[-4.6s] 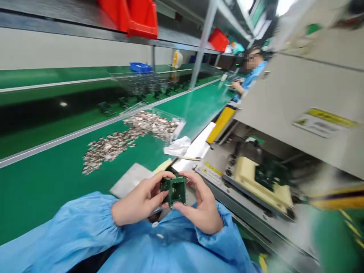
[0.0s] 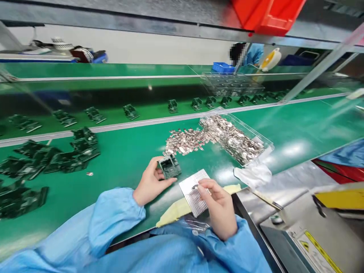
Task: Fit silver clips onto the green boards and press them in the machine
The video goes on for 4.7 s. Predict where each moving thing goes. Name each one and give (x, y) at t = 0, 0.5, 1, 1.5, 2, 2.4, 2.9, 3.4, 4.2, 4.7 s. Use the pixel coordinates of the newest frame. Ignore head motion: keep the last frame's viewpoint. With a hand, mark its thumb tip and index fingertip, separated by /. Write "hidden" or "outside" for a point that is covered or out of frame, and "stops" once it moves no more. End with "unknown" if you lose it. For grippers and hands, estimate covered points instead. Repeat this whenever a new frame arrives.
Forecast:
green plastic board: (169, 167) (203, 196) (202, 199) (204, 207) (211, 176) (215, 180) (219, 181) (226, 197) (283, 270) hidden
small silver clip: (195, 187) (207, 200) hidden hidden hidden hidden hidden hidden hidden hidden
left hand: (175, 178)/(168, 160) (204, 208)/(204, 186) (201, 200)/(202, 188) (205, 209)/(205, 196) (211, 182)/(212, 171) (212, 184)/(216, 172) (217, 184)/(220, 173) (224, 199)/(223, 187) (262, 256)/(271, 238) unknown
right hand: (200, 188)/(200, 191) (208, 200)/(207, 201) (207, 200)/(208, 202) (207, 208)/(217, 215) (221, 211)/(213, 212) (217, 203)/(210, 211) (207, 210)/(205, 219) (238, 212)/(235, 209) outside/(297, 250) unknown

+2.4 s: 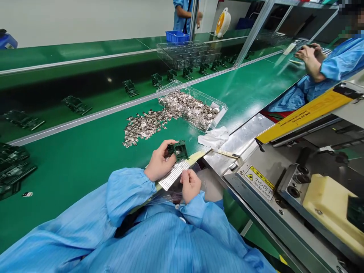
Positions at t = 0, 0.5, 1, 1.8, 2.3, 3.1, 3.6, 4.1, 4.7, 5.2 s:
green plastic board: (357, 212) (357, 212) (357, 212) (357, 212) outside (235, 193) (233, 187) (122, 84) (131, 89) (131, 89)
green plastic board: (178, 151) (181, 151) (182, 162) (215, 197) outside outside stops
green plastic board: (76, 105) (76, 105) (76, 105) (76, 105) (76, 105) (76, 105) (76, 105) (76, 105) (101, 103) (124, 105)
left hand: (176, 156)/(177, 144) (180, 153)/(181, 143) (182, 164)/(182, 154) (209, 196)/(217, 179) outside (237, 207)/(246, 185) (229, 193)/(240, 179) (126, 87)/(114, 79) (106, 104)/(74, 91) (123, 104)/(107, 93)
right hand: (184, 170)/(181, 179) (180, 180)/(180, 187) (195, 170)/(192, 169) (219, 220)/(231, 180) outside unknown

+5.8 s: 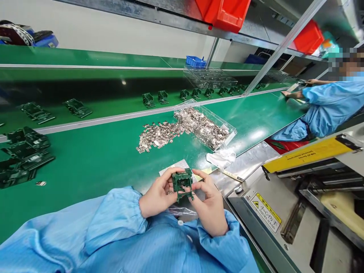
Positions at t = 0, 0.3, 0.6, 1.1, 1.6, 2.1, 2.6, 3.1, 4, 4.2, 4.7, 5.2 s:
green plastic board: (183, 184) (184, 187) (181, 187) (182, 187) (188, 198) (190, 169) (190, 168) (189, 166) (197, 185) (198, 188) (257, 243) outside
left hand: (186, 194)/(185, 173) (184, 192)/(186, 176) (181, 187)/(183, 176) (182, 191)/(184, 177) (182, 202)/(189, 187) (190, 172)/(191, 160) (188, 172)/(190, 160) (187, 171)/(189, 159) (192, 188)/(198, 175) (192, 189)/(199, 177) (236, 238)/(248, 216) outside
right hand: (187, 190)/(187, 193) (187, 188)/(188, 192) (185, 187)/(188, 188) (183, 189)/(190, 190) (189, 199)/(195, 202) (191, 184)/(185, 193) (194, 188)/(186, 197) (187, 198)/(186, 205) (197, 186)/(196, 188) (196, 188)/(198, 192) outside/(264, 227) outside

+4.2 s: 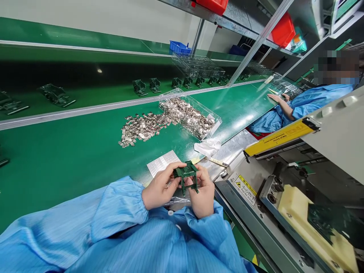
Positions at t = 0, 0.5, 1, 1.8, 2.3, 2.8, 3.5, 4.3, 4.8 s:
green plastic board: (329, 224) (329, 224) (349, 226) (225, 193) (230, 193) (117, 94) (130, 89) stops
green plastic board: (187, 176) (227, 212) outside (322, 221) stops
green plastic board: (56, 94) (56, 94) (56, 94) (56, 94) (56, 94) (56, 94) (71, 122) (88, 154) (132, 168)
small silver clip: hidden hidden hidden hidden hidden hidden hidden (180, 162) (169, 177)
left hand: (181, 178)/(187, 166) (222, 216)/(232, 195) (363, 251)/(359, 207) (230, 214)/(237, 191) (235, 201)/(235, 187) (124, 101)/(112, 87) (95, 88)/(69, 72) (106, 164)/(77, 141) (142, 178)/(131, 158)
right hand: (185, 176)/(187, 180) (238, 243)/(245, 202) outside unknown

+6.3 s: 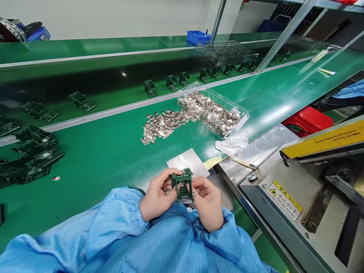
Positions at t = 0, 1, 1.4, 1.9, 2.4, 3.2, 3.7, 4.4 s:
green plastic board: (183, 185) (196, 184) (201, 158) (200, 156) (207, 169) (209, 178) (210, 181) (245, 220)
left hand: (183, 188)/(182, 176) (197, 185)/(194, 173) (199, 163)/(200, 151) (198, 161)/(199, 150) (203, 172)/(204, 159) (204, 181)/(208, 165) (206, 187)/(209, 169) (236, 222)/(248, 200)
right hand: (187, 184)/(190, 188) (210, 189)/(205, 190) (203, 173)/(197, 184) (196, 181)/(195, 189) (219, 184)/(217, 181) (210, 180)/(209, 180) (209, 183)/(214, 182) (246, 246)/(259, 202)

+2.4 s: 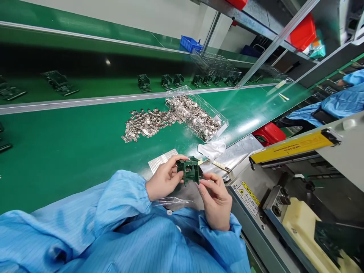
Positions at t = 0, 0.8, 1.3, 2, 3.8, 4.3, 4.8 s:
green plastic board: (338, 244) (338, 244) (338, 244) (338, 244) hidden (129, 71) (133, 77)
green plastic board: (189, 170) (190, 179) (190, 182) (217, 216) hidden hidden hidden
green plastic board: (60, 83) (60, 83) (60, 83) (60, 83) (60, 83) (60, 83) (64, 48)
left hand: (185, 173)/(187, 160) (185, 182)/(190, 167) (187, 187)/(191, 170) (210, 219)/(222, 199) unknown
right hand: (199, 185)/(197, 181) (190, 181)/(190, 181) (190, 183)/(194, 183) (217, 240)/(231, 200) unknown

